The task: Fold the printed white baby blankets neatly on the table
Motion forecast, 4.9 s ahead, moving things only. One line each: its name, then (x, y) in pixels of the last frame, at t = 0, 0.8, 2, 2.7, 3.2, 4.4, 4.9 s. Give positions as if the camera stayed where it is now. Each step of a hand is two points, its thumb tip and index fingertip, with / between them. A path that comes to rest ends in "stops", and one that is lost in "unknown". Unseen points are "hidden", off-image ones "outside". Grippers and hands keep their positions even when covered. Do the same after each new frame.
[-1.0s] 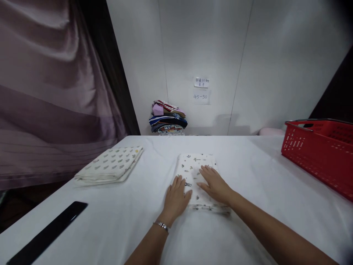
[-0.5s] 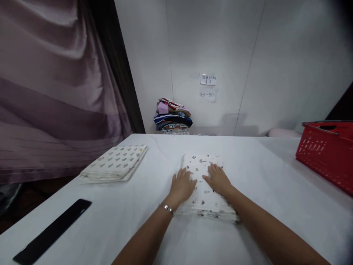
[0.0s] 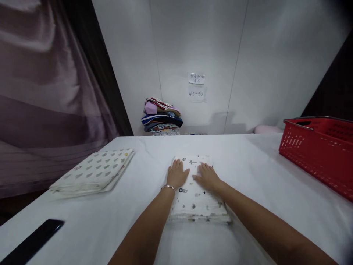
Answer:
white baby blanket with small animal and plant prints: (195, 187) (195, 186) (186, 183) (184, 183) (200, 196) (197, 195) (197, 195)
left hand: (188, 169)/(182, 162) (179, 173)/(174, 167) (203, 223)/(204, 214) (200, 230)/(204, 219) (172, 242)/(182, 231) (171, 192)/(166, 198) (170, 189)/(166, 197)
right hand: (194, 174)/(199, 165) (204, 189)/(207, 176) (213, 208)/(207, 191) (209, 164)/(208, 158) (235, 200)/(232, 182) (204, 185)/(203, 175) (201, 187)/(199, 178)

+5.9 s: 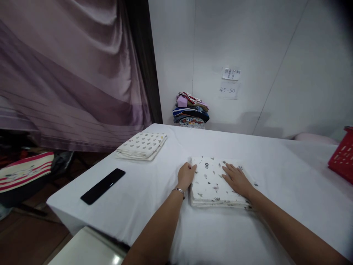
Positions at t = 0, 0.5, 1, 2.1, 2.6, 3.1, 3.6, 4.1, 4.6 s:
left hand: (195, 165)/(192, 170) (195, 160)/(192, 166) (194, 158)/(192, 163) (196, 175)/(192, 182) (196, 171)/(193, 179) (198, 182)/(192, 190) (198, 182)/(192, 194) (196, 184)/(191, 199) (197, 189)/(190, 203)
right hand: (224, 176)/(222, 168) (224, 176)/(222, 168) (224, 175)/(222, 168) (224, 176)/(222, 168) (224, 175)/(222, 167) (218, 185)/(215, 175) (201, 201)/(198, 194) (201, 195)/(198, 199) (199, 200)/(197, 197)

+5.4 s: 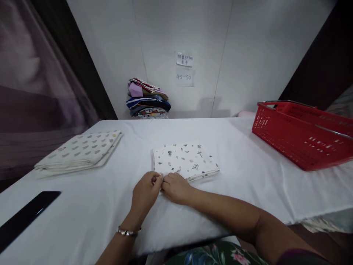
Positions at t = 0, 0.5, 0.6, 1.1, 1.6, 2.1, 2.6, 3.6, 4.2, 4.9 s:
white baby blanket with small animal and plant prints: (184, 161) (184, 163) (183, 163) (184, 163) (183, 164) (183, 164) (182, 164) (183, 166) (185, 166) (194, 153)
left hand: (161, 176)/(160, 180) (168, 186)/(166, 186) (170, 187)/(166, 186) (169, 187)/(167, 184) (167, 187)/(167, 185) (166, 189)/(166, 188) (172, 172)/(166, 162) (164, 159)/(157, 154) (161, 158)/(150, 155) (175, 150)/(165, 145)
right hand: (161, 189)/(161, 186) (207, 176)/(202, 172) (216, 172)/(212, 168) (217, 170)/(215, 166) (218, 169)/(213, 165) (220, 171)/(214, 167) (196, 166)/(195, 156) (196, 152)/(196, 145) (198, 147)/(202, 142) (209, 143)/(212, 137)

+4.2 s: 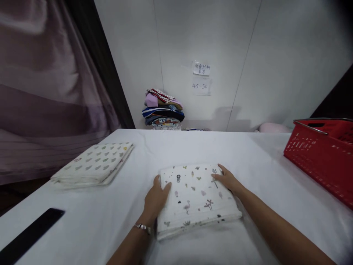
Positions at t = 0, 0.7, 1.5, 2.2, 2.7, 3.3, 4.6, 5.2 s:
white baby blanket with small animal and plant prints: (196, 197) (208, 179) (209, 179) (208, 179) (209, 179) (205, 179) (208, 179) (210, 180)
left hand: (169, 183)/(158, 176) (185, 174)/(175, 164) (184, 167)/(180, 171) (184, 163)/(179, 158) (191, 168)/(185, 158) (193, 173)/(187, 162) (190, 171)/(183, 162) (187, 197)/(190, 189)
right hand: (213, 173)/(218, 164) (227, 167)/(231, 159) (209, 191)/(206, 179) unknown

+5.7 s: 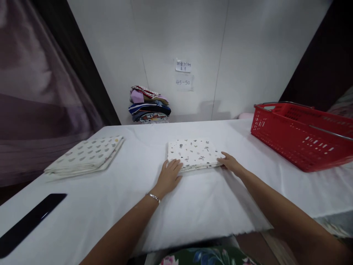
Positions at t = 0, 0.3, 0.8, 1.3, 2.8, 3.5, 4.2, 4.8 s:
white baby blanket with small animal and plant prints: (194, 155) (193, 155) (193, 153) (193, 153) (196, 172) stops
left hand: (180, 175)/(184, 165) (193, 173)/(196, 160) (187, 167)/(193, 155) (175, 167)/(182, 156) (170, 152)/(167, 148) (176, 154)/(176, 153) (174, 151)/(171, 153) (174, 151)/(172, 154)
right hand: (218, 158)/(221, 153) (219, 154)/(219, 149) (219, 151)/(219, 142) (221, 159)/(216, 155) (211, 147)/(211, 144) (205, 150)/(202, 149) (204, 149)/(203, 151) (203, 149)/(200, 149)

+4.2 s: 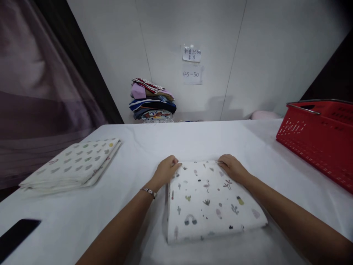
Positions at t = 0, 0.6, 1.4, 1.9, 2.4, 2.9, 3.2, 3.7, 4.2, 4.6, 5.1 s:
white baby blanket with small animal and plant prints: (210, 197) (209, 198) (208, 198) (208, 198) (206, 194) (205, 193) (205, 193) (205, 193) (205, 191) stops
left hand: (180, 164)/(177, 166) (180, 163)/(177, 166) (184, 162)/(179, 167) (189, 164)/(188, 159) (201, 179)/(191, 162) (173, 166)/(169, 165) (173, 163)/(172, 163) (173, 162)/(172, 163) (171, 162)/(173, 162) (193, 174)/(188, 163) (193, 174)/(188, 163)
right hand: (220, 163)/(217, 165) (218, 162)/(213, 161) (212, 160)/(212, 162) (210, 161)/(209, 164) (205, 168)/(201, 159) (201, 176)/(198, 163) unknown

